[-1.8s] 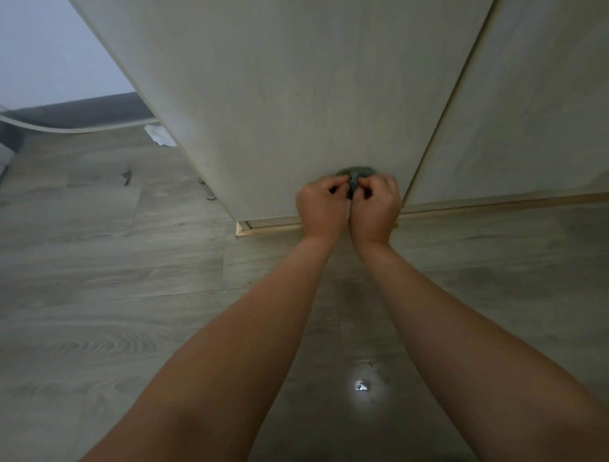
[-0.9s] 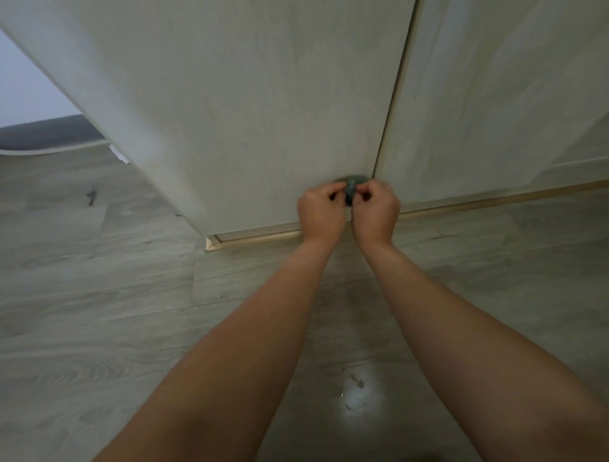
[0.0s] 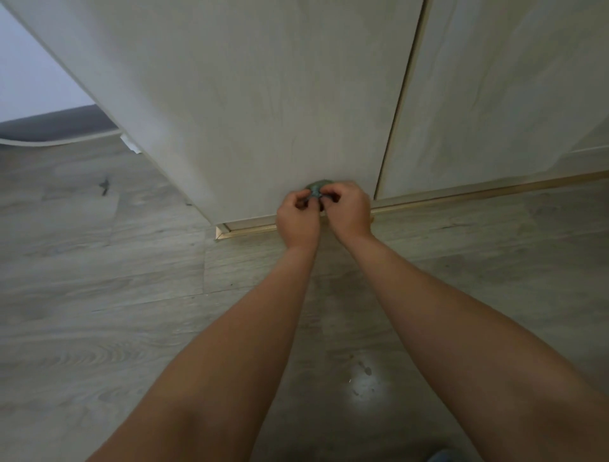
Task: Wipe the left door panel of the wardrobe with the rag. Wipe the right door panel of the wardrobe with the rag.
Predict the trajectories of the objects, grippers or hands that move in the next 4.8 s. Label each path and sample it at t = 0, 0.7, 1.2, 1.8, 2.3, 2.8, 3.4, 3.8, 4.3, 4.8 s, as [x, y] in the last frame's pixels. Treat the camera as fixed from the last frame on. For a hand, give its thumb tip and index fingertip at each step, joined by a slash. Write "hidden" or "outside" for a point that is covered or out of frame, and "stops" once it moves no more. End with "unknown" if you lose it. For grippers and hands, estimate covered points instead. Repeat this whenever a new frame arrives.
green-gray rag: [318, 192] [348, 224] outside hidden hidden hidden hidden hidden hidden hidden
left hand: [314, 202]/[311, 195] [333, 210]/[339, 211] outside unknown
right hand: [327, 199]/[324, 191] [363, 212]/[359, 210] outside unknown

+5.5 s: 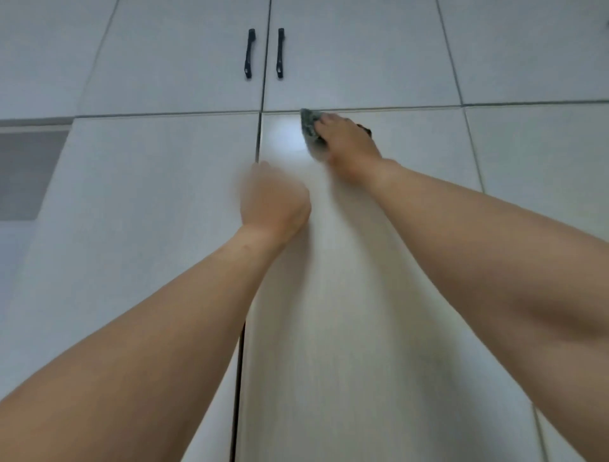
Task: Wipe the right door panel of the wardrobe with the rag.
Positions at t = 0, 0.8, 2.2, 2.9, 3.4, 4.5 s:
green-gray rag: [317, 129] [424, 130] [356, 157] [384, 177] [273, 151] [351, 204]
left hand: [290, 184]/[269, 174] [290, 192]/[271, 166] [300, 222]/[272, 197] [289, 237]/[262, 206] [265, 260]/[257, 219] [296, 277]/[270, 237]
right hand: [330, 145]/[325, 129] [436, 166]/[420, 143] [351, 180]/[342, 157] [404, 202]/[387, 170] [291, 165]/[269, 145] [370, 233]/[350, 205]

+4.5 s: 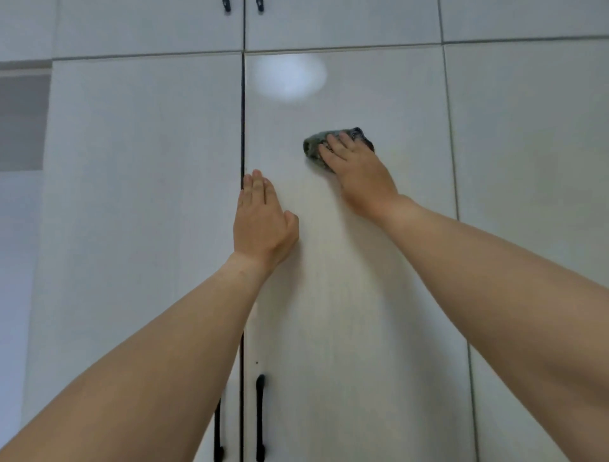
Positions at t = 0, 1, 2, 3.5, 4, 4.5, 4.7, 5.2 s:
green-gray rag: [331, 147] [256, 171] [368, 159] [279, 248] [258, 251] [329, 198] [308, 260] [355, 248]
left hand: [284, 212]/[260, 179] [253, 244]/[238, 209] [267, 251]/[248, 215] [252, 289]/[236, 248] [225, 296]/[222, 260] [259, 307]/[251, 267] [279, 302]/[265, 267] [303, 297]/[268, 265]
right hand: [348, 173]/[331, 148] [272, 187]/[251, 171] [372, 185]/[363, 157] [295, 268]/[273, 256] [275, 270]/[257, 260] [337, 222]/[322, 198] [326, 280]/[303, 264] [378, 267]/[353, 248]

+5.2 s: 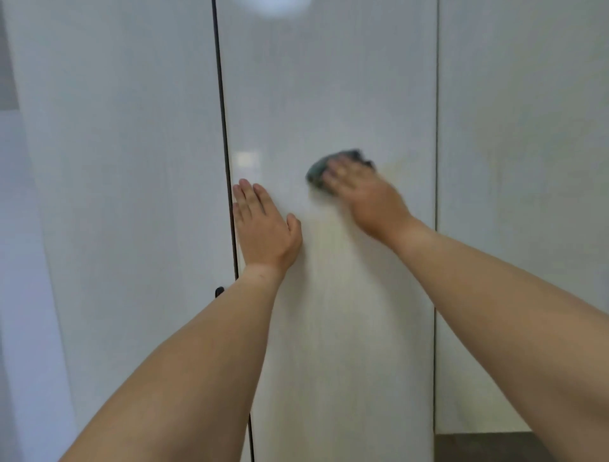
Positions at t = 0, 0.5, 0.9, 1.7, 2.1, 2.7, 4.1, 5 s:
green-gray rag: [335, 170] [419, 139] [381, 158] [245, 236] [249, 262] [278, 201] [408, 204] [278, 258]
left hand: [286, 216]/[253, 189] [287, 217]/[252, 188] [277, 234]/[235, 196] [260, 289]/[218, 237] [262, 294]/[213, 236] [270, 287]/[226, 235] [323, 277]/[274, 239] [262, 325]/[219, 279]
right hand: [355, 187]/[333, 169] [420, 172]/[413, 140] [385, 188]/[372, 158] [261, 256]/[239, 246] [266, 275]/[248, 274] [288, 224]/[271, 205] [414, 235]/[402, 204] [294, 275]/[276, 261]

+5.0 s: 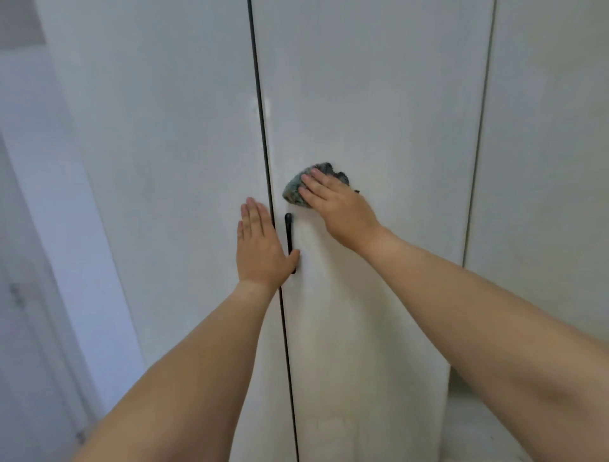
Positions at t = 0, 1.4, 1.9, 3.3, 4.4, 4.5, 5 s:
green-gray rag: [312, 184] [266, 220] [276, 258] [434, 186] [340, 229] [329, 231] [315, 280]
left hand: [297, 250]/[255, 206] [262, 270]/[226, 234] [262, 277]/[262, 279] [349, 268]/[282, 236] [285, 282]/[269, 234] [275, 287]/[260, 239] [293, 299]/[279, 255]
right hand: [329, 200]/[309, 188] [273, 248]/[270, 228] [285, 268]/[278, 252] [431, 212]/[424, 188] [357, 244]/[341, 230] [340, 250]/[326, 237] [326, 290]/[313, 284]

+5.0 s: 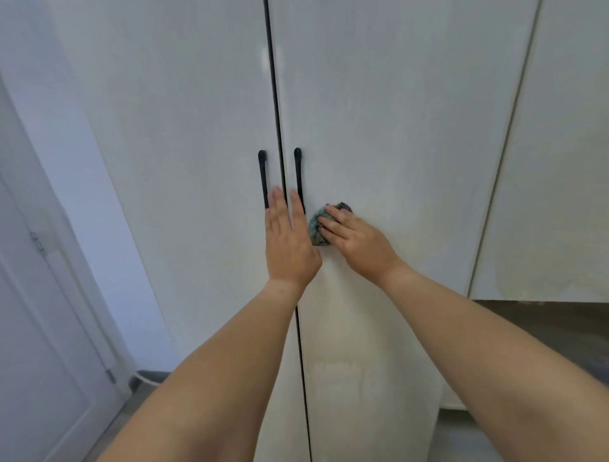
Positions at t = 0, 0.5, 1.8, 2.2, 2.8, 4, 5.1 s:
green-gray rag: [325, 223] [402, 203] [373, 185] [298, 226] [318, 277] [415, 259] [352, 249]
left hand: [302, 241]/[288, 194] [373, 245]/[320, 194] [291, 257]/[278, 213] [275, 273]/[264, 231] [293, 277]/[274, 238] [382, 265]/[313, 235] [294, 294]/[282, 254]
right hand: [337, 233]/[324, 228] [419, 210]/[405, 202] [373, 195]/[366, 176] [289, 239]/[293, 224] [320, 279]/[320, 273] [423, 265]/[420, 260] [361, 257]/[354, 250]

